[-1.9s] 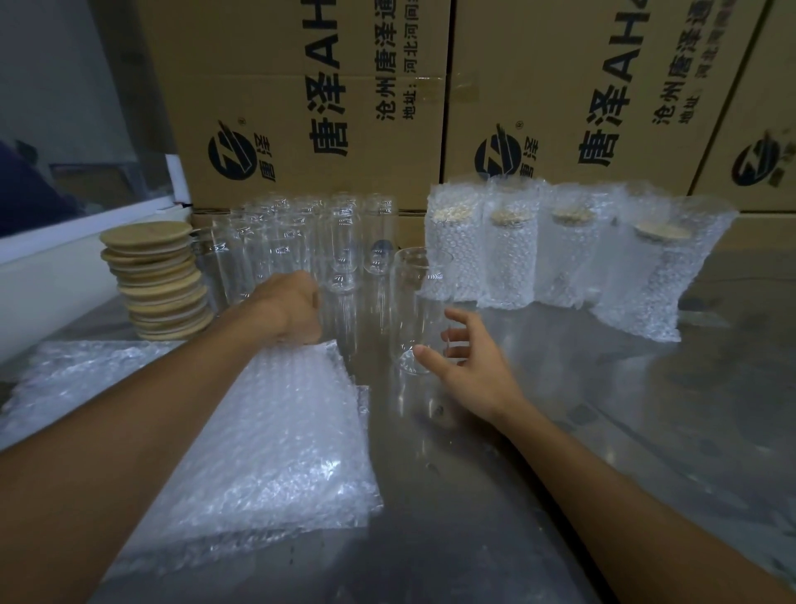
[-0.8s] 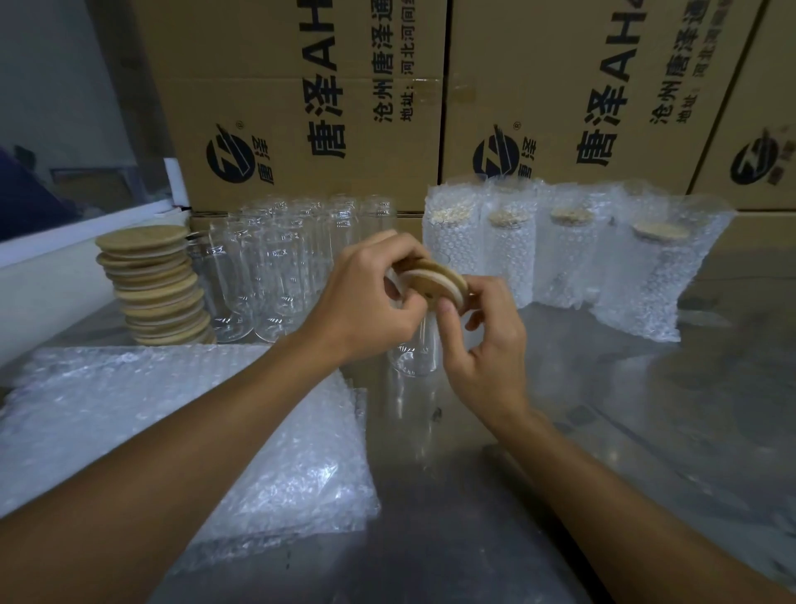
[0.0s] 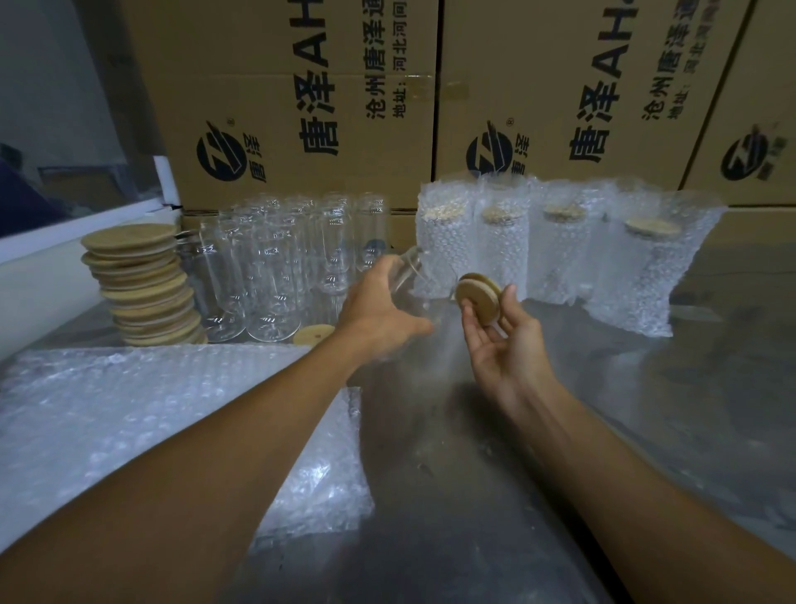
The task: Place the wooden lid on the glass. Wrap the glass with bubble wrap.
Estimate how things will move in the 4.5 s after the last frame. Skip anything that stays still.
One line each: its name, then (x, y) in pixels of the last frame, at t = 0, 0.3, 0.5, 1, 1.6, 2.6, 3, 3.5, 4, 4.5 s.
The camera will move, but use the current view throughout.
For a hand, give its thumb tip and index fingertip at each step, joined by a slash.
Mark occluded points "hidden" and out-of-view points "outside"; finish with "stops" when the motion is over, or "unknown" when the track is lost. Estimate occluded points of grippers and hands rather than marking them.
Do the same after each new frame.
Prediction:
clear glass tumbler: (388, 294) (399, 304) (397, 306) (383, 320) (392, 317) (439, 321) (439, 320) (438, 316) (458, 301) (458, 297)
round wooden lid: (479, 299) (447, 291) (433, 291) (421, 316) (431, 313) (443, 258) (443, 257) (440, 254) (480, 249) (506, 285)
bubble wrap bag: (162, 417) (162, 417) (162, 417) (162, 417) (162, 417) (162, 417) (213, 460) (231, 429) (307, 328) (313, 339)
left hand: (436, 322)/(409, 266) (418, 344)/(403, 269) (414, 349)/(403, 269) (380, 365)/(395, 284) (394, 363)/(406, 283) (371, 325)/(334, 329) (333, 378)/(280, 371) (331, 317)/(310, 339) (369, 270)/(375, 280) (392, 329)/(396, 328)
right hand: (504, 283)/(480, 291) (462, 289)/(454, 286) (437, 304)/(443, 289) (412, 341)/(423, 288) (412, 313)/(429, 292) (429, 304)/(471, 268) (423, 318)/(462, 285) (408, 345)/(454, 303) (425, 322)/(466, 305) (458, 288)/(421, 313)

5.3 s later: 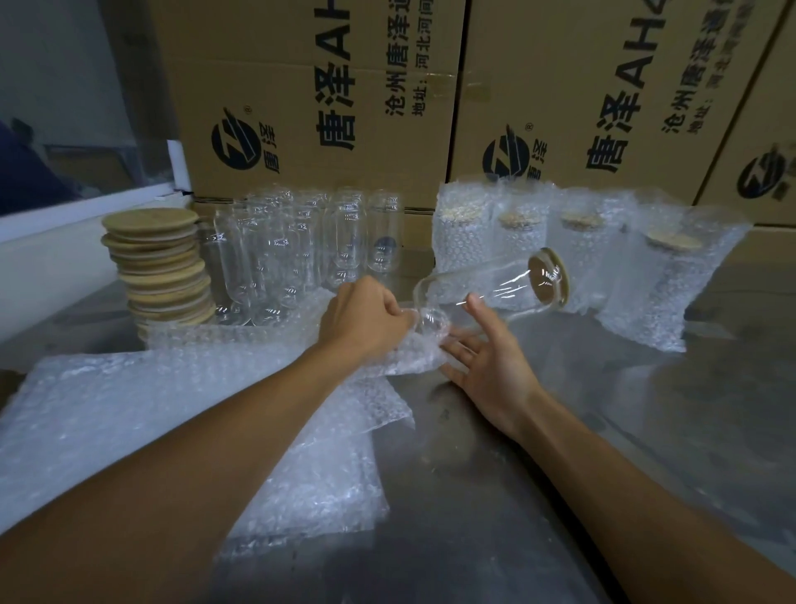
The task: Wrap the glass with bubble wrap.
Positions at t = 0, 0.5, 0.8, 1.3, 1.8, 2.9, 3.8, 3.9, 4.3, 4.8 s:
clear glass tumbler: (488, 290) (516, 285) (504, 284) (497, 293) (486, 290) (420, 327) (414, 346) (416, 341) (429, 338) (430, 332)
round wooden lid: (549, 278) (578, 295) (560, 292) (552, 293) (547, 274) (465, 325) (427, 383) (429, 378) (427, 382) (454, 376)
bubble wrap bag: (313, 334) (338, 316) (340, 324) (344, 310) (410, 320) (402, 350) (388, 264) (389, 259) (425, 257) (422, 281)
left hand: (412, 315)/(400, 334) (410, 278)/(420, 274) (427, 311)/(426, 302) (448, 329)/(432, 294) (383, 297)/(404, 307) (381, 337)/(432, 283) (381, 337)/(437, 292) (378, 322)/(430, 286) (399, 299)/(442, 278) (368, 294)/(383, 272)
right hand: (460, 298)/(446, 314) (505, 276)/(469, 285) (500, 279)/(454, 290) (477, 290)/(448, 304) (443, 315)/(460, 292) (410, 372)/(421, 326) (396, 418)/(422, 310) (398, 408)/(422, 313) (388, 362)/(440, 302) (435, 347)/(432, 304)

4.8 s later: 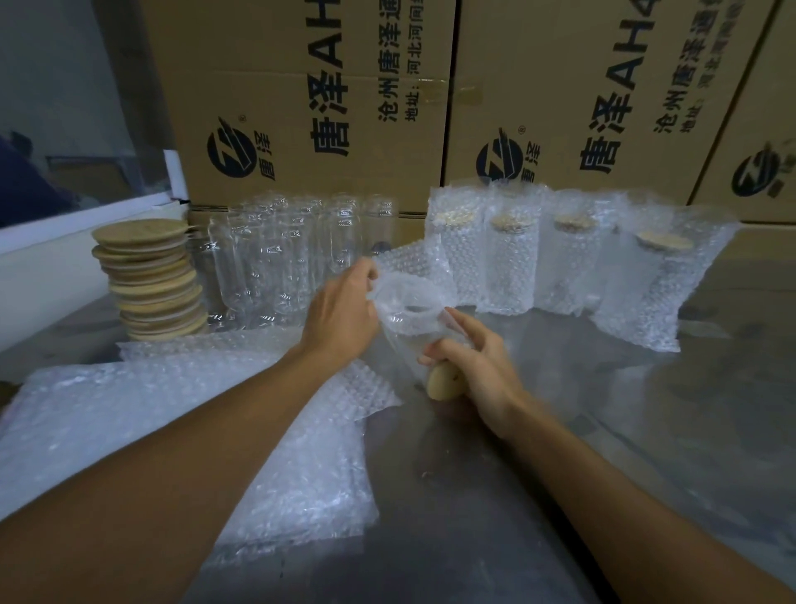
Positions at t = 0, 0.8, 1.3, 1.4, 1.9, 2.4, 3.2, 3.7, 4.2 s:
clear glass tumbler: (420, 336) (444, 311) (455, 309) (449, 311) (450, 312) (451, 311) (424, 334) (426, 336) (427, 343)
round wooden lid: (445, 380) (508, 349) (508, 346) (502, 348) (500, 348) (501, 349) (476, 364) (459, 372) (451, 371)
bubble wrap bag: (408, 286) (386, 314) (392, 316) (392, 319) (397, 319) (394, 326) (397, 319) (401, 316) (387, 287)
left hand: (361, 299)/(374, 277) (332, 308)/(354, 300) (381, 299)/(368, 298) (357, 301)/(368, 291) (349, 305)/(371, 297) (364, 298)/(380, 286) (353, 329)/(382, 276) (378, 335)/(410, 277) (400, 337)/(456, 289)
right hand: (425, 352)/(423, 309) (505, 303)/(423, 315) (506, 304)/(432, 313) (500, 305)/(430, 315) (498, 305)/(433, 315) (499, 307)/(432, 315) (454, 326)/(439, 329) (433, 336)/(447, 308) (432, 323)/(433, 297)

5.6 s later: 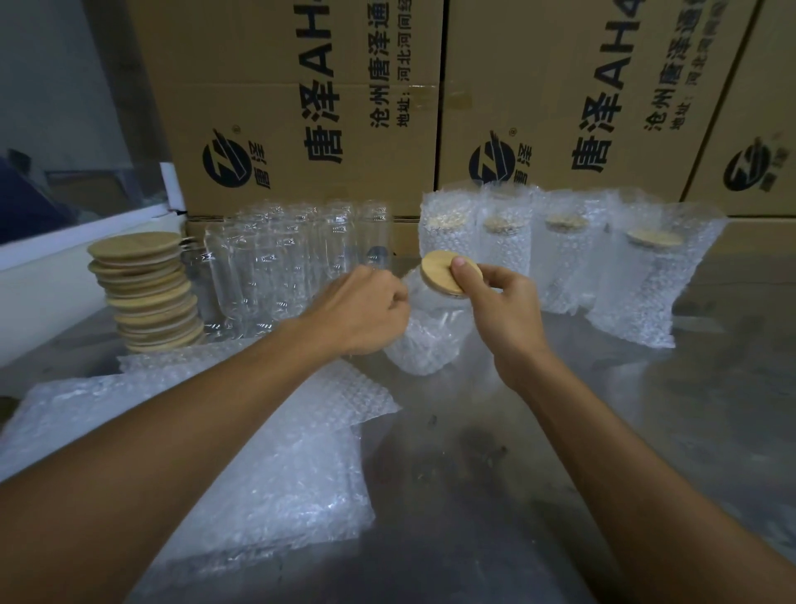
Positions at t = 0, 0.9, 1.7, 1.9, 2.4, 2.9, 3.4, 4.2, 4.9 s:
clear glass tumbler: (433, 319) (423, 307) (403, 313) (403, 316) (415, 318) (417, 318) (417, 313) (424, 322) (454, 311)
round wooden lid: (449, 271) (435, 259) (396, 260) (396, 260) (422, 264) (413, 260) (415, 263) (418, 266) (459, 251)
bubble wrap bag: (425, 326) (421, 309) (407, 303) (405, 304) (414, 310) (417, 316) (417, 311) (424, 322) (456, 305)
left hand: (395, 299)/(400, 313) (393, 279)/(386, 292) (415, 276)/(362, 210) (427, 311)/(387, 239) (434, 255)/(415, 243) (441, 264)/(418, 257) (429, 224)/(422, 254) (448, 281)/(436, 250) (447, 284)/(428, 241)
right hand: (459, 255)/(455, 268) (433, 245)/(448, 248) (413, 247)/(424, 219) (433, 233)/(459, 200) (406, 321)/(409, 277) (435, 249)/(434, 254) (446, 227)/(422, 241) (430, 237)/(426, 235) (430, 348)/(450, 308)

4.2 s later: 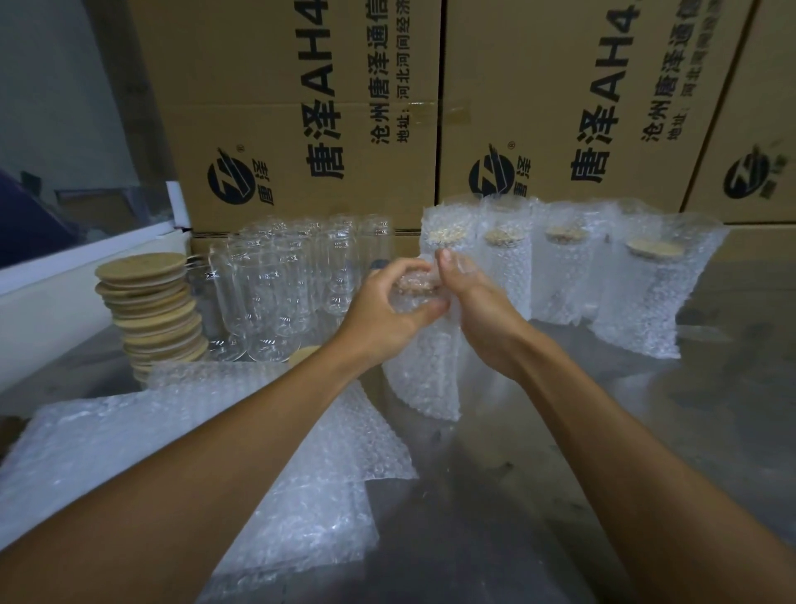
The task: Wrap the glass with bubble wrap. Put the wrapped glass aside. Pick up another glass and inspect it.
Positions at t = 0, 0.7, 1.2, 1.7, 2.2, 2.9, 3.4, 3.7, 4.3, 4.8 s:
clear glass tumbler: (425, 339) (455, 326) (589, 306) (582, 301) (588, 299) (579, 301) stops
round wooden lid: (419, 283) (459, 267) (601, 254) (587, 249) stops
bubble wrap bag: (425, 339) (457, 320) (590, 296) (584, 289) stops
bubble wrap bag: (330, 442) (330, 442) (330, 442) (312, 437) (304, 430) (334, 409) (223, 449) stops
clear glass tumbler: hidden hidden (279, 298) (279, 298) (279, 298) (275, 299) (272, 300) (271, 300) (282, 302) (396, 300)
left hand: (450, 297)/(437, 265) (449, 299)/(429, 257) (380, 358)/(381, 356) (364, 387)/(349, 363) (334, 349)/(357, 337) (366, 353)/(353, 325) (274, 342)/(295, 352) (298, 299)/(292, 249) (297, 293)/(295, 291) (411, 287)/(413, 274)
right hand: (430, 254)/(427, 250) (432, 362)/(452, 321) (545, 317)/(597, 315) (549, 314)/(605, 309) (560, 313)/(621, 320) (402, 370)/(401, 375) (408, 355)/(405, 370) (420, 357)/(417, 363) (423, 355)/(420, 359) (412, 342)/(440, 311)

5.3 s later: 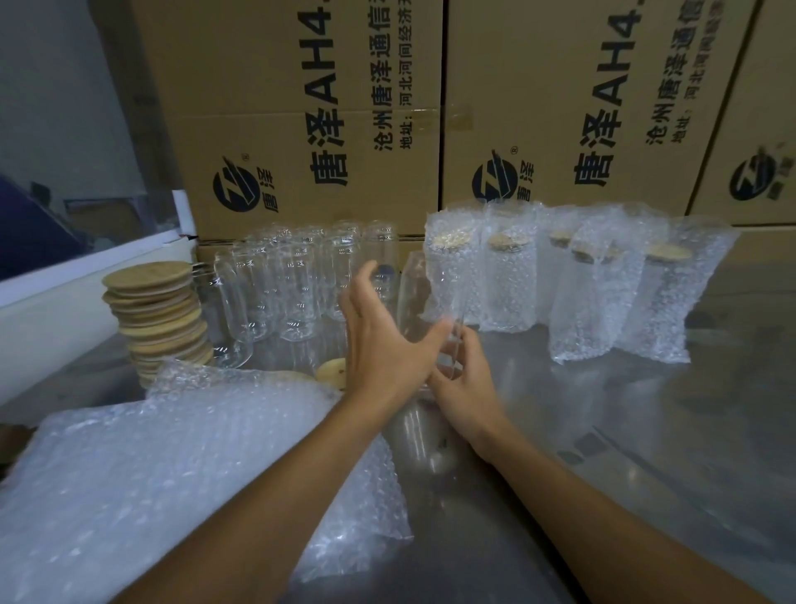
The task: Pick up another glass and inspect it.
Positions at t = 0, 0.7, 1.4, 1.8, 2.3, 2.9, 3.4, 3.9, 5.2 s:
clear glass tumbler: (429, 318) (406, 332) (418, 344) (426, 360) (423, 347) (435, 362) (428, 346) (435, 352) (438, 341)
left hand: (454, 319)/(383, 256) (440, 359)/(386, 334) (435, 357)/(387, 314) (431, 392)/(408, 322) (448, 368)/(381, 317) (453, 388)/(414, 313) (474, 366)/(392, 313) (411, 337)/(404, 302) (468, 358)/(415, 306)
right hand: (410, 356)/(432, 324) (433, 379)/(421, 326) (420, 351)/(435, 297) (464, 309)/(467, 341) (436, 343)/(447, 301) (460, 320)/(459, 333) (461, 316)/(445, 291) (465, 324)/(459, 313) (521, 304)/(484, 303)

